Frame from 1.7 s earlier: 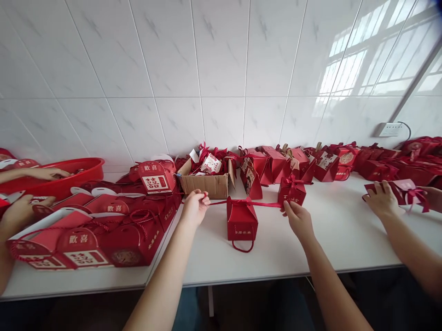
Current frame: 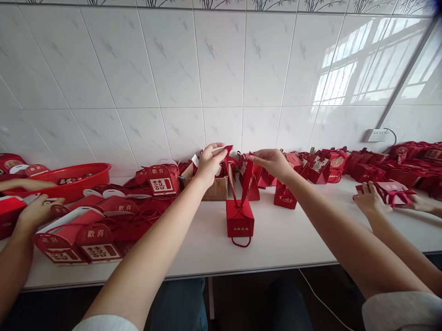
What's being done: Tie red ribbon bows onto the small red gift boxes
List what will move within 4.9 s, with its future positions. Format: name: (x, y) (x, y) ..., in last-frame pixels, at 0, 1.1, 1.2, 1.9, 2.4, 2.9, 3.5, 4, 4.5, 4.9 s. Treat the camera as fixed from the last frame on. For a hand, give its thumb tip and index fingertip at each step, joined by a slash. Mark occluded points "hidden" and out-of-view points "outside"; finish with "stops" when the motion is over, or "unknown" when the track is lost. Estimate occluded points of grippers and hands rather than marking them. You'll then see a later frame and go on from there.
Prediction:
red satin ribbon: (240, 198) (250, 200) (250, 201) (248, 205) (244, 205) (243, 206) (244, 205) (244, 201) (243, 178) (253, 190)
left hand: (228, 151)/(224, 146) (252, 207)/(251, 204) (252, 207)/(250, 203) (243, 200)/(241, 197) (225, 193)/(224, 200) (231, 203)/(220, 210) (223, 205)/(213, 213) (213, 173)/(210, 172) (248, 144)/(244, 148) (248, 200)/(247, 185)
right hand: (248, 157)/(251, 164) (269, 163)/(273, 168) (274, 169)/(280, 174) (286, 191)/(290, 191) (286, 195)/(290, 194) (286, 198)/(290, 197) (290, 198)/(293, 197) (278, 160)/(279, 165) (245, 149)/(245, 155) (263, 155)/(264, 164)

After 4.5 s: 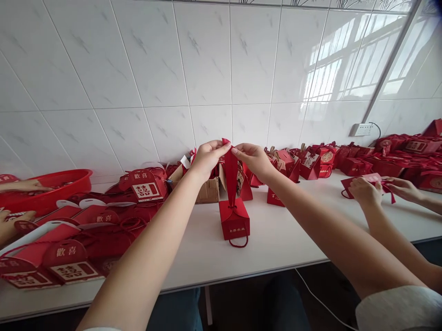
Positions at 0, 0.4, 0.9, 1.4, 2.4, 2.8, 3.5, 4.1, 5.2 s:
red satin ribbon: (231, 179) (242, 192) (248, 210) (242, 209) (236, 206) (234, 203) (235, 190) (239, 196) (240, 207)
left hand: (234, 143)/(231, 148) (239, 202)/(238, 186) (245, 217)/(245, 205) (235, 206)/(233, 196) (207, 206)/(206, 211) (187, 199)/(189, 199) (229, 151)/(224, 143) (219, 152)/(215, 145) (210, 226)/(210, 217)
right hand: (231, 148)/(233, 155) (251, 154)/(252, 163) (276, 191)/(282, 200) (280, 189)/(285, 196) (286, 185)/(287, 188) (280, 164)/(280, 169) (240, 148)/(242, 152) (245, 148)/(247, 154) (258, 211)/(259, 209)

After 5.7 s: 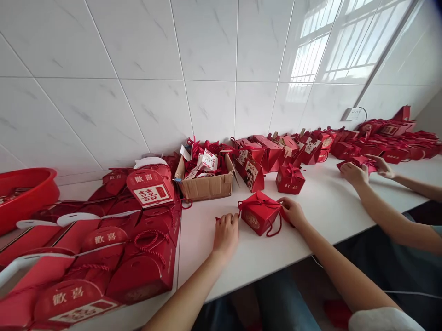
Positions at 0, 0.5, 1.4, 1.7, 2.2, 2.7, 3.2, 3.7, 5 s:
small red gift box with cord handle: (260, 213) (256, 213) (250, 209) stops
red satin ribbon: (260, 202) (257, 206) (247, 208) (248, 207) (250, 206) (251, 205) stops
left hand: (236, 227)/(240, 218) (241, 216)/(241, 207) (223, 199)/(219, 210) (223, 198)/(220, 207) (232, 205)/(228, 212) (234, 204)/(230, 214) (236, 204)/(231, 214) (237, 205)/(233, 215) (229, 195)/(227, 205)
right hand: (278, 206)/(277, 205) (267, 217)/(265, 211) (258, 190)/(267, 198) (268, 183)/(275, 194) (275, 180)/(283, 191) (271, 194)/(283, 197) (272, 198)/(283, 198) (272, 196)/(283, 198) (268, 195)/(267, 199)

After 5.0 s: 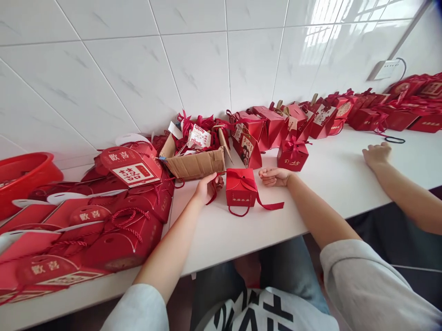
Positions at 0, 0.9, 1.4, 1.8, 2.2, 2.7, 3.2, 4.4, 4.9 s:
small red gift box with cord handle: (241, 188) (241, 188) (241, 188) (241, 188) (239, 188) (239, 189) (236, 195) (234, 189) (234, 189)
red satin ribbon: (243, 180) (242, 179) (242, 181) (242, 180) (240, 181) (240, 184) (237, 189) (237, 187) (238, 183)
left hand: (217, 173)/(215, 183) (219, 171)/(224, 176) (218, 171)/(224, 177) (219, 171)/(223, 178) (219, 171)/(224, 179) (225, 185)/(222, 190) (216, 181)/(218, 191) (216, 173)/(207, 186) (213, 172)/(205, 183)
right hand: (262, 173)/(261, 177) (268, 169)/(261, 172) (271, 170)/(266, 175) (268, 177)/(263, 183) (259, 191)/(261, 199) (253, 190)/(257, 196) (255, 201)/(257, 204) (249, 182)/(256, 187) (251, 184)/(257, 191)

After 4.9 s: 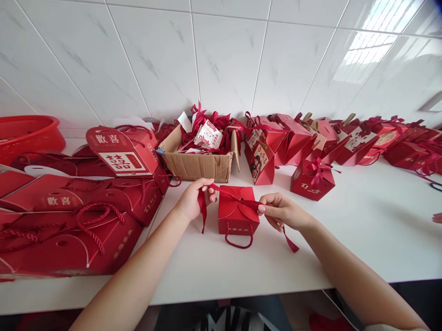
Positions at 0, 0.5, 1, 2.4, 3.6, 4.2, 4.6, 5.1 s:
small red gift box with cord handle: (238, 211) (238, 211) (227, 211) (231, 212) stops
red satin ribbon: (241, 201) (235, 198) (227, 195) (243, 181) (238, 195) (238, 199) (238, 191) (237, 201)
left hand: (214, 180)/(202, 190) (223, 167)/(214, 169) (220, 196)/(215, 193) (236, 186)/(222, 197) (227, 186)/(224, 196) (237, 185)/(231, 192) (234, 195)/(234, 191) (222, 190)/(227, 192)
right hand: (258, 207)/(263, 216) (259, 194)/(261, 206) (234, 196)/(233, 206) (253, 188)/(241, 186) (235, 199)/(236, 204) (237, 204)/(234, 197) (236, 193)/(236, 197) (238, 201)/(233, 204)

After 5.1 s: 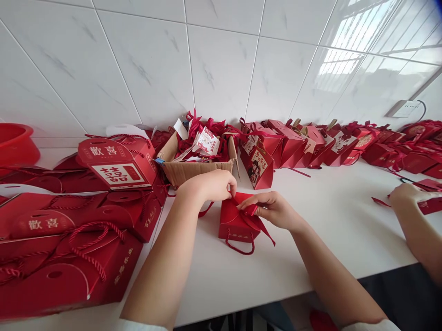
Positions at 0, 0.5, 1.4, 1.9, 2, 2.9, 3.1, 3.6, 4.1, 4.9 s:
red satin ribbon: (244, 208) (245, 201) (246, 199) (244, 193) (244, 192) (244, 194) (240, 196) stops
left hand: (229, 198)/(233, 200) (228, 194)/(232, 198) (246, 180)/(260, 181) (239, 163)/(246, 168) (234, 163)/(241, 166) (242, 195)/(233, 197) (245, 200)/(235, 197) (242, 202)/(240, 195) (240, 200)/(240, 193) (236, 199)/(241, 197)
right hand: (247, 208)/(241, 212) (247, 198)/(243, 206) (246, 209)/(249, 216) (241, 204)/(248, 214) (241, 204)/(243, 212) (247, 195)/(253, 196) (245, 198)/(248, 195) (245, 198)/(249, 197) (245, 200)/(244, 198) (246, 201)/(242, 201)

